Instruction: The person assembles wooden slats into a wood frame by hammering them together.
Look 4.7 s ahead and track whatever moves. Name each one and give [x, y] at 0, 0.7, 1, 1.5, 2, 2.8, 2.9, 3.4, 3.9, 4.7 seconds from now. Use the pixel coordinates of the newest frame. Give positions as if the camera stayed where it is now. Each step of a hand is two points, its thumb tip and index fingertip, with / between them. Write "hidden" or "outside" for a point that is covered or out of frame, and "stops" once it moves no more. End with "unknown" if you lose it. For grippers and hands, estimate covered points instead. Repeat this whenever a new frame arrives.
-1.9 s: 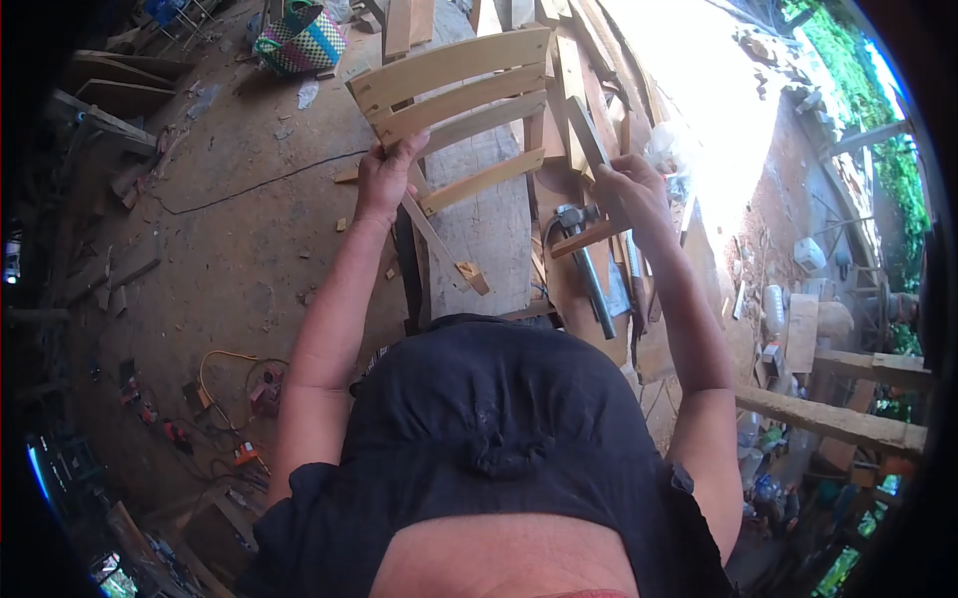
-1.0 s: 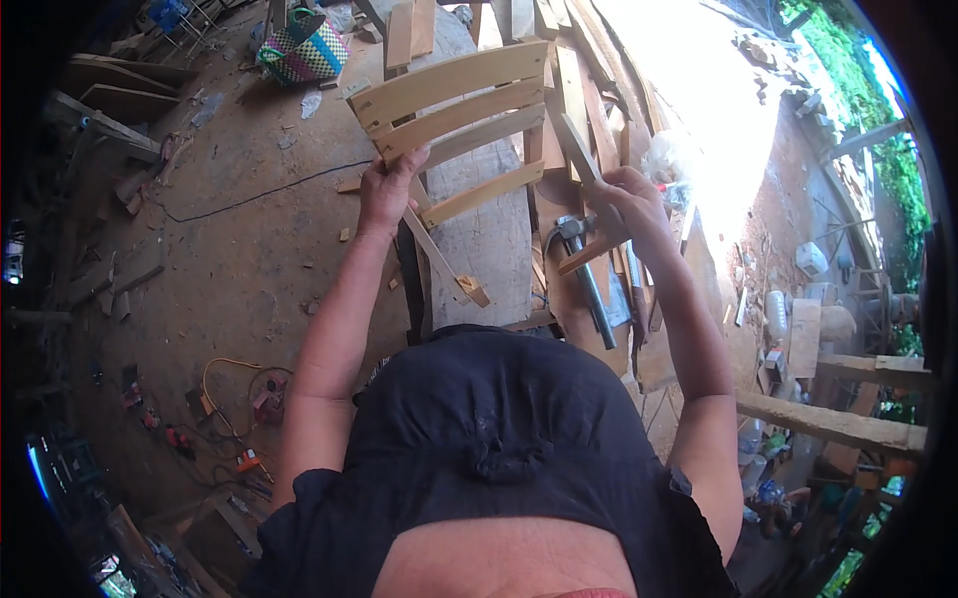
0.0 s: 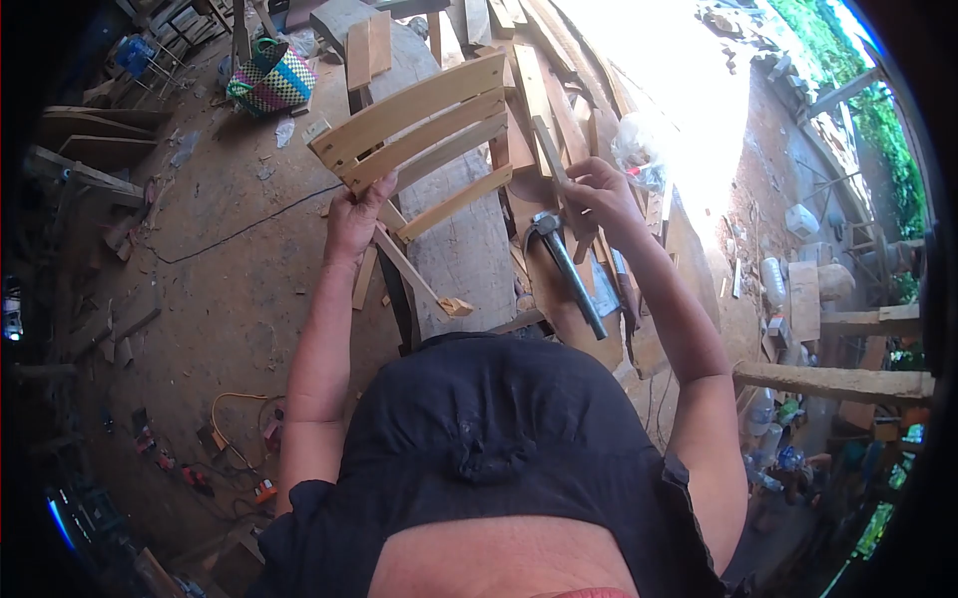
slatted wooden chair frame: [424, 147] [339, 223] [339, 223] [339, 223] [339, 223] [443, 150] [444, 148] [459, 146] [446, 144] [433, 147]
L-shaped wooden leg piece: [561, 179] [525, 194] [533, 194] [547, 194] [546, 190] [558, 192] [560, 192] [577, 189] [572, 189] [561, 183]
left hand: [390, 176]/[387, 178] [290, 160]/[257, 119] outside [376, 133]/[448, 73] [509, 190]/[512, 185] [528, 168]/[507, 154] [528, 167]/[508, 156] [525, 159]/[516, 160] [513, 153]/[510, 155] [512, 147]/[509, 149]
right hand: [564, 183]/[567, 178] [541, 185]/[537, 175] [546, 181]/[545, 178] [548, 181]/[547, 171] [549, 192]/[553, 184] [579, 208]/[568, 195] [583, 206]/[570, 194] [603, 199]/[585, 185] [601, 195]/[583, 182] [583, 189]/[567, 178]

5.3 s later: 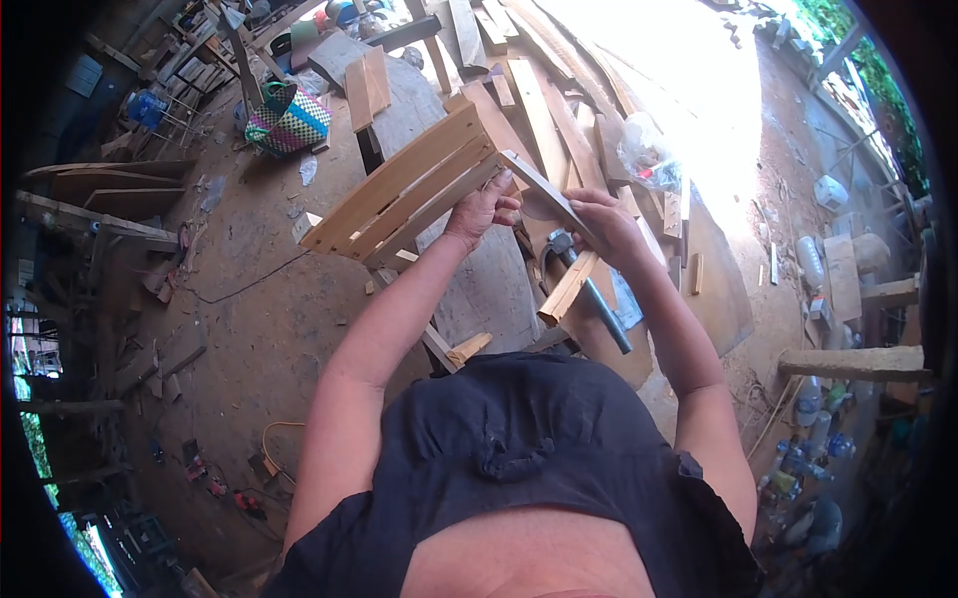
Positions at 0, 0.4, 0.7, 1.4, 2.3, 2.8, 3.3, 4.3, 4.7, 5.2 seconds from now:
slatted wooden chair frame: [416, 197] [404, 203] [396, 209] [388, 218] [377, 228] [372, 215] [370, 217] [354, 234] [350, 223] [328, 220]
L-shaped wooden leg piece: [551, 199] [540, 195] [529, 193] [520, 198] [512, 199] [514, 196] [525, 192] [531, 190] [534, 196] [501, 188]
left hand: [507, 172]/[507, 174] [495, 177]/[500, 176] [483, 179]/[492, 176] [478, 177]/[483, 169] [476, 182]/[470, 159] [479, 180]/[482, 145] [497, 176]/[503, 152] [499, 178]/[506, 156] [501, 165]/[498, 150] [452, 154]/[451, 133]
right hand: [577, 207]/[564, 197] [563, 223]/[556, 199] [553, 229]/[546, 202] [542, 231]/[536, 205] [536, 236]/[529, 210] [539, 223]/[528, 203] [547, 217]/[538, 205] [550, 226]/[547, 199] [555, 227]/[550, 190] [547, 227]/[530, 183]

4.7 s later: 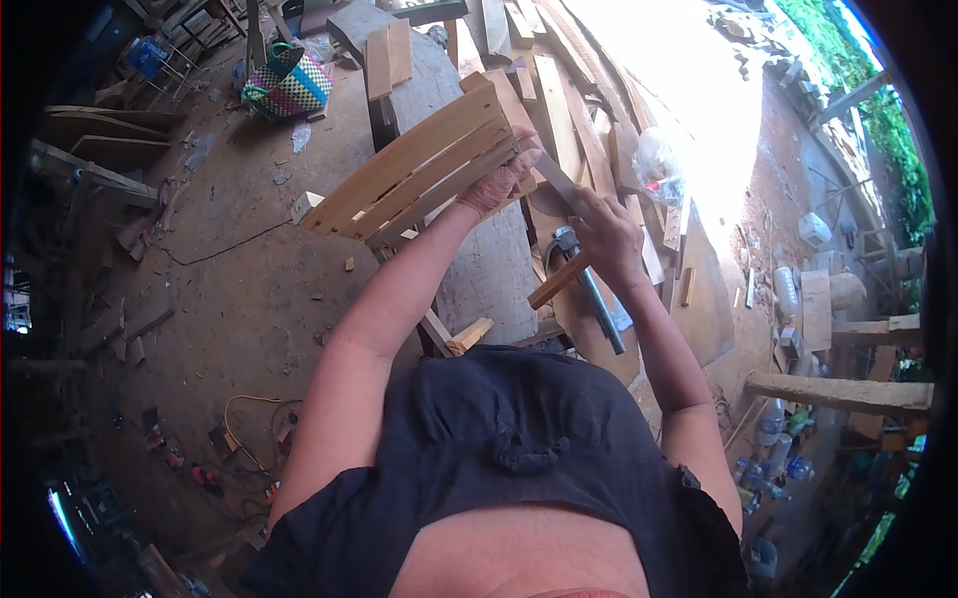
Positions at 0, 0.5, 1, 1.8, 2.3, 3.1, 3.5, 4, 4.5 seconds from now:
slatted wooden chair frame: [422, 179] [383, 185] [360, 186] [367, 198] [387, 190] [405, 192] [411, 193] stops
L-shaped wooden leg piece: [566, 190] [543, 177] [533, 162] [532, 187] [615, 205] [612, 218] [611, 216] [610, 196] [571, 187]
left hand: [539, 155]/[534, 139] [493, 134]/[493, 114] [455, 126]/[459, 109] [465, 143]/[471, 131] [486, 146]/[486, 138] [499, 147]/[499, 145] [507, 149]/[506, 147] [514, 158]/[514, 145] [515, 165]/[514, 129]
right hand: [581, 223]/[583, 187] [587, 221]/[569, 177] [566, 220]/[566, 174] [576, 246]/[565, 223] [623, 248]/[617, 227] [637, 276]/[647, 267] [630, 251]/[626, 256] [628, 248]/[635, 241] [595, 264]/[599, 250]

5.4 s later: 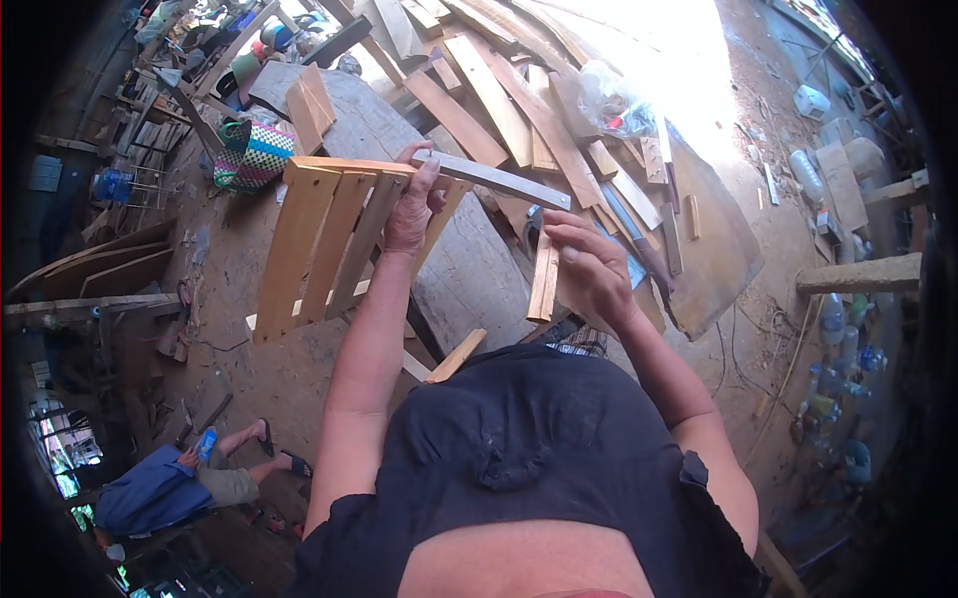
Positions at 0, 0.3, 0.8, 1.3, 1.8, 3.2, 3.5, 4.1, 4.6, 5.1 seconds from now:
slatted wooden chair frame: [347, 244] [353, 239] [360, 227] [370, 210] stops
L-shaped wooden leg piece: [497, 179] [498, 179] [502, 178] [509, 178] [503, 182] [516, 196] [518, 197] [528, 181] [523, 192] [511, 206]
left hand: [434, 162]/[431, 146] [436, 162]/[434, 146] [450, 155]/[450, 146] [470, 154]/[465, 147] [470, 154]/[467, 150] [470, 152]/[468, 165] [468, 149]/[469, 166] [468, 146]/[475, 146] [476, 153]/[479, 154] [475, 145]/[480, 156]
right hand: [560, 257]/[549, 231] [550, 248]/[558, 216] [555, 229]/[549, 208] [592, 236]/[563, 234] [572, 253]/[561, 248] [529, 275]/[536, 256] [530, 270]/[537, 257] [548, 259]/[550, 247] [597, 224]/[573, 217] [594, 225]/[584, 232]

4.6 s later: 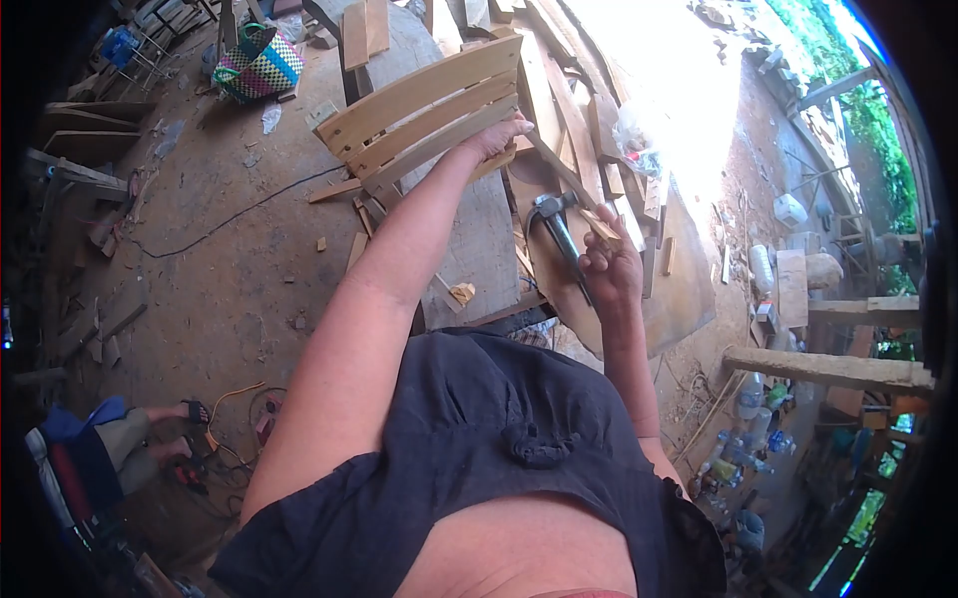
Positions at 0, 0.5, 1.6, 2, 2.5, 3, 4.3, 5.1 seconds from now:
L-shaped wooden leg piece: [564, 172] [549, 179] [597, 133] [616, 162] [622, 222] [621, 271] [654, 191] [643, 213]
left hand: [536, 124]/[531, 128] [538, 117]/[531, 130] [518, 132]/[496, 119] [512, 143]/[496, 133] [587, 177]/[548, 151] [595, 164]/[591, 170] [561, 189]/[570, 168] [586, 212]/[598, 194]
right hand: [623, 219]/[600, 209] [619, 219]/[605, 224] [601, 205]/[577, 183] [612, 206]/[589, 185] [618, 185]/[590, 188] [601, 183]/[574, 197] [648, 173]/[645, 180] [652, 214]/[646, 208]

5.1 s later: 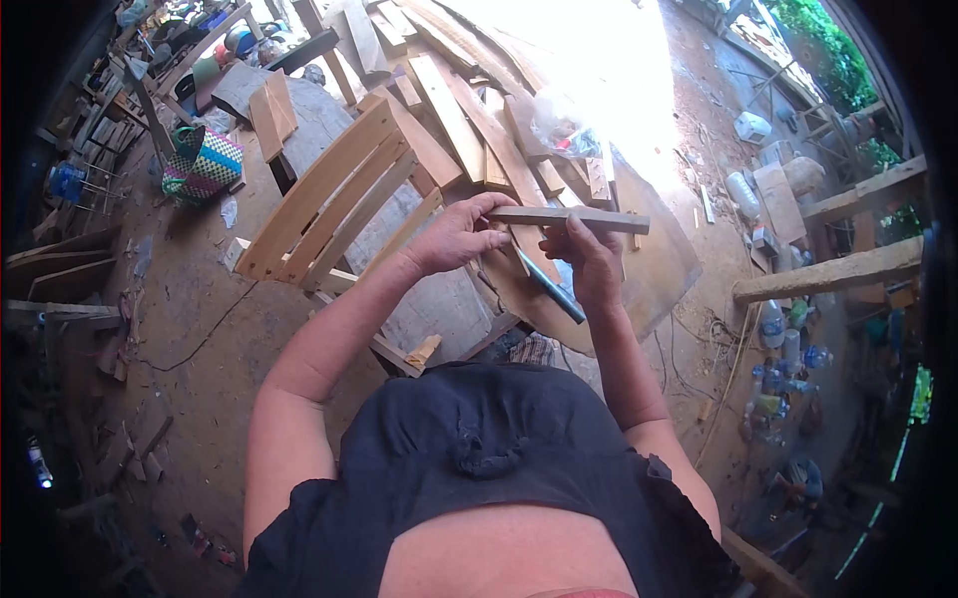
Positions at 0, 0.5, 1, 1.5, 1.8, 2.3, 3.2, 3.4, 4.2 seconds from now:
L-shaped wooden leg piece: [566, 218] [547, 219] [542, 227] [537, 234] [539, 235] [544, 231] [547, 215] [546, 214] [530, 225]
left hand: [507, 240]/[516, 215] [489, 221]/[497, 197] [490, 216]/[490, 198] [486, 207]/[484, 195] [484, 214]/[485, 199] [486, 211]/[486, 200] [428, 233]/[440, 202] [444, 249]/[447, 216] [479, 247]/[474, 220]
right hand: [573, 218]/[568, 213] [574, 233]/[573, 217] [603, 253]/[595, 236] [573, 284]/[571, 266] [577, 285]/[575, 268] [580, 281]/[583, 260] [607, 235]/[599, 225] [615, 219]/[602, 211] [608, 214]/[584, 215]

